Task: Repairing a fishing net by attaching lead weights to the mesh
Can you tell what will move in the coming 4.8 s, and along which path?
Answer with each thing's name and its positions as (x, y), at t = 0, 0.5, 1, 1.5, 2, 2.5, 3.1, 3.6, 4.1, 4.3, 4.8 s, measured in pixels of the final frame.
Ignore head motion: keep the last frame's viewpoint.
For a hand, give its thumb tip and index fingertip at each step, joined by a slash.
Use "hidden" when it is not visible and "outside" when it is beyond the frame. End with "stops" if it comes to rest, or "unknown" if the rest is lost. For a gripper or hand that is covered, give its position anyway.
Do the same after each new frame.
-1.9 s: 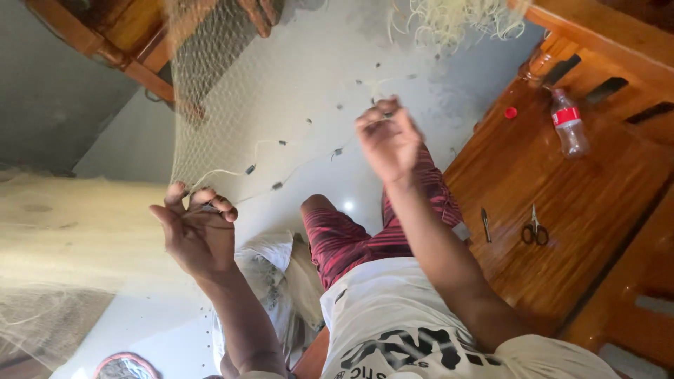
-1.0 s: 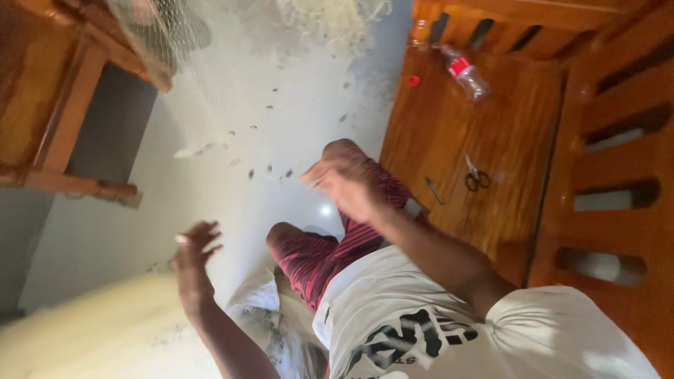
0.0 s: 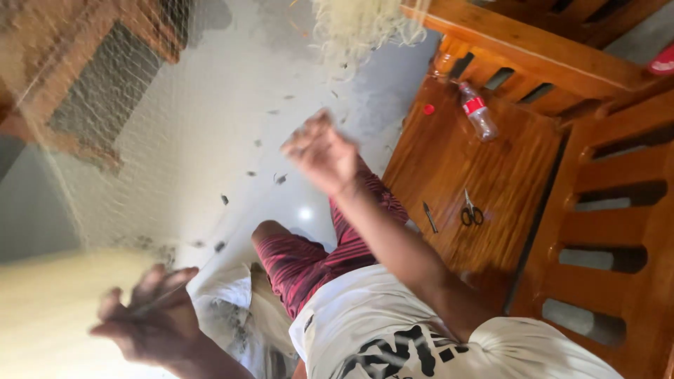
pale fishing net with lead-weighted line: (200, 126) (242, 121) (267, 108) (290, 101) (271, 90) (238, 97) (263, 110) (267, 112) (279, 124) (284, 126) (275, 137)
left hand: (94, 329)/(111, 293) (91, 254)/(101, 224) (108, 219)/(129, 190) (211, 207)/(261, 195) (217, 227)/(221, 218) (122, 251)/(125, 228) (118, 249)/(122, 224) (122, 248)/(127, 222) (134, 246)/(142, 220) (143, 244)/(153, 219) (138, 245)/(147, 215)
right hand: (331, 128)/(324, 116) (422, 104)/(421, 93) (440, 141)/(438, 129) (266, 201)/(253, 194) (254, 197)/(243, 186) (396, 74)/(396, 64) (433, 104)/(433, 94) (425, 129)/(425, 121) (426, 132)/(423, 124) (428, 132)/(425, 127) (422, 129)/(418, 123)

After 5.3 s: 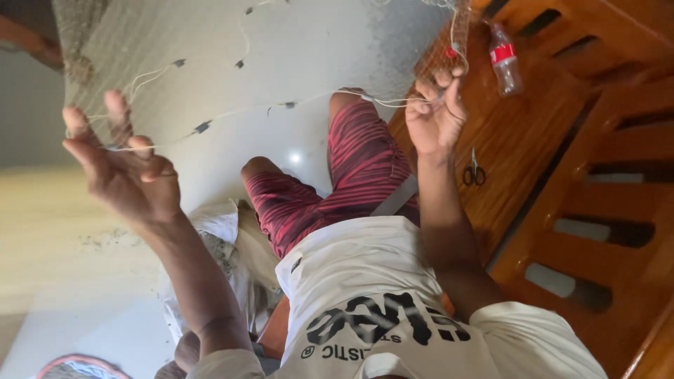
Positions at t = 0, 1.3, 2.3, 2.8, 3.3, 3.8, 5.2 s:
pale fishing net with lead-weighted line: (274, 53) (311, 58) (339, 55) (292, 63) (215, 81) (245, 87) (288, 90)
left hand: (68, 143)/(67, 114) (151, 102)/(175, 81) (232, 79)/(234, 56) (236, 127)/(219, 104) (190, 135)/(185, 129) (216, 122)/(208, 110) (266, 153)/(242, 127)
right hand: (456, 86)/(461, 70) (402, 133)/(410, 117) (377, 177)/(390, 175) (368, 126)/(358, 98) (269, 88)/(239, 87) (260, 104)/(256, 98) (290, 149)/(301, 132)

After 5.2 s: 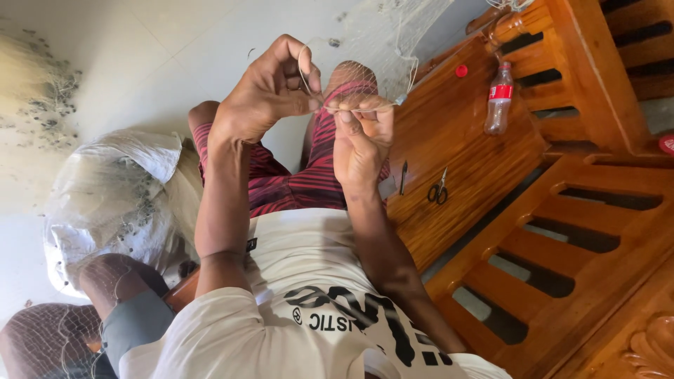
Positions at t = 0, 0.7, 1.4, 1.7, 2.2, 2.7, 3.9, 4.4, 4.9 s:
pale fishing net with lead-weighted line: (374, 58) (372, 63) (379, 74) (370, 81) (350, 76) (337, 79) (340, 76) (325, 70) (306, 62)
left hand: (315, 110)/(308, 72) (308, 121)/(298, 87) (303, 118)/(287, 94) (309, 124)/(308, 120) (287, 123)/(281, 108) (281, 117)/(273, 101) (289, 106)/(282, 94) (276, 105)/(265, 90) (264, 96)/(252, 84)
right hand: (342, 117)/(363, 106) (340, 122)/(358, 101) (320, 138)/(341, 122) (312, 142)/(330, 128) (315, 132)/(325, 119) (306, 134)/(320, 124) (295, 138)/(304, 122) (291, 130)/(302, 117) (339, 223)/(309, 245)

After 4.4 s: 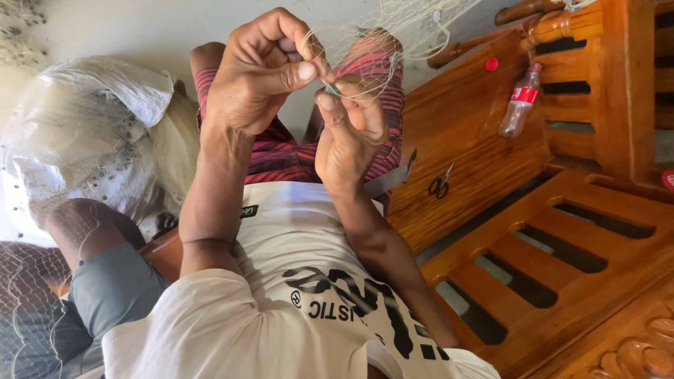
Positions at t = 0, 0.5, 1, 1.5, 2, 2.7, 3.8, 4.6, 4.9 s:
pale fishing net with lead-weighted line: (379, 42) (362, 28) (375, 27) (417, 22) (419, 37) (387, 44) outside outside (557, 68)
left hand: (314, 73)/(305, 52) (303, 60)/(292, 42) (298, 44)/(290, 31) (313, 51)/(307, 36) (330, 76)/(316, 57) (308, 83)/(301, 68) outside (293, 53)/(306, 40) (298, 35)/(293, 39)
right hand: (323, 104)/(340, 92) (356, 215)/(322, 235) (389, 181)/(395, 185) (349, 97)/(357, 85) (353, 97)/(363, 89) (341, 101)/(339, 94) (391, 140)/(389, 134) (314, 72)/(327, 64) (438, 151)/(447, 142)

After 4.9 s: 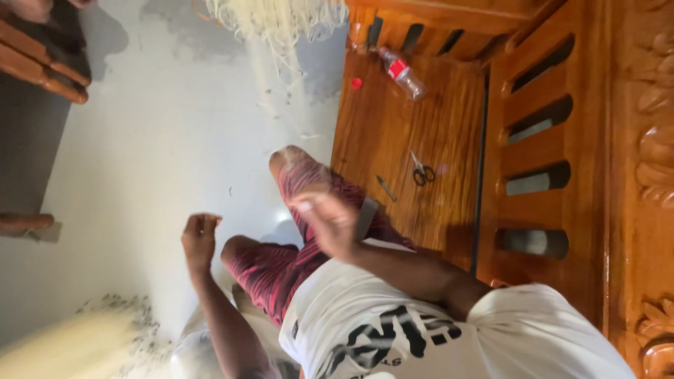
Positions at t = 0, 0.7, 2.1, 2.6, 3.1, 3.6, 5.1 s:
pale fishing net with lead-weighted line: (290, 95) (435, 26) (394, 29) (411, 46) (457, 30) (344, 75) (215, 176)
left hand: (214, 217)/(216, 220) (229, 236)/(227, 238) (230, 238)/(229, 240) (225, 213)/(229, 214) (294, 80)/(323, 79) (177, 200)/(209, 194) (154, 253)/(153, 251)
right hand: (303, 203)/(299, 193) (569, 93)/(571, 95) (514, 8)/outside outside unknown

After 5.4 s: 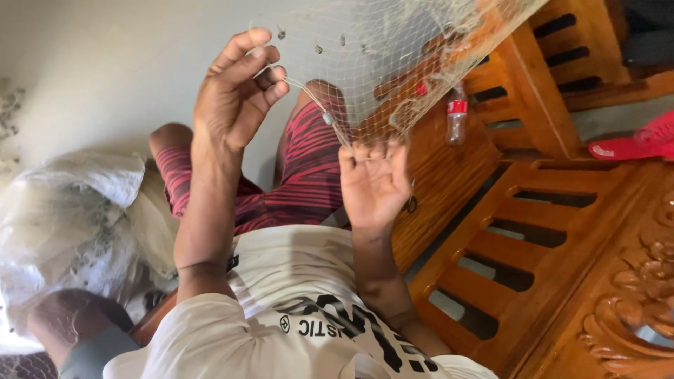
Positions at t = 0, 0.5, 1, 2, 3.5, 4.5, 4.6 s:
pale fishing net with lead-weighted line: (379, 68) (400, 85) (370, 82) (307, 74) (281, 79) (293, 82) (292, 82)
left hand: (257, 52)/(261, 34) (303, 89)/(313, 75) (296, 103)/(263, 79) (273, 90)/(257, 65) (247, 92)/(231, 72) (261, 105)/(238, 84) (262, 107)/(239, 84)
right hand: (403, 150)/(396, 146) (414, 146)/(405, 137) (399, 146)/(407, 122) (348, 133)/(346, 116) (297, 122)/(303, 114) (299, 113)/(311, 88) (299, 112)/(308, 85)

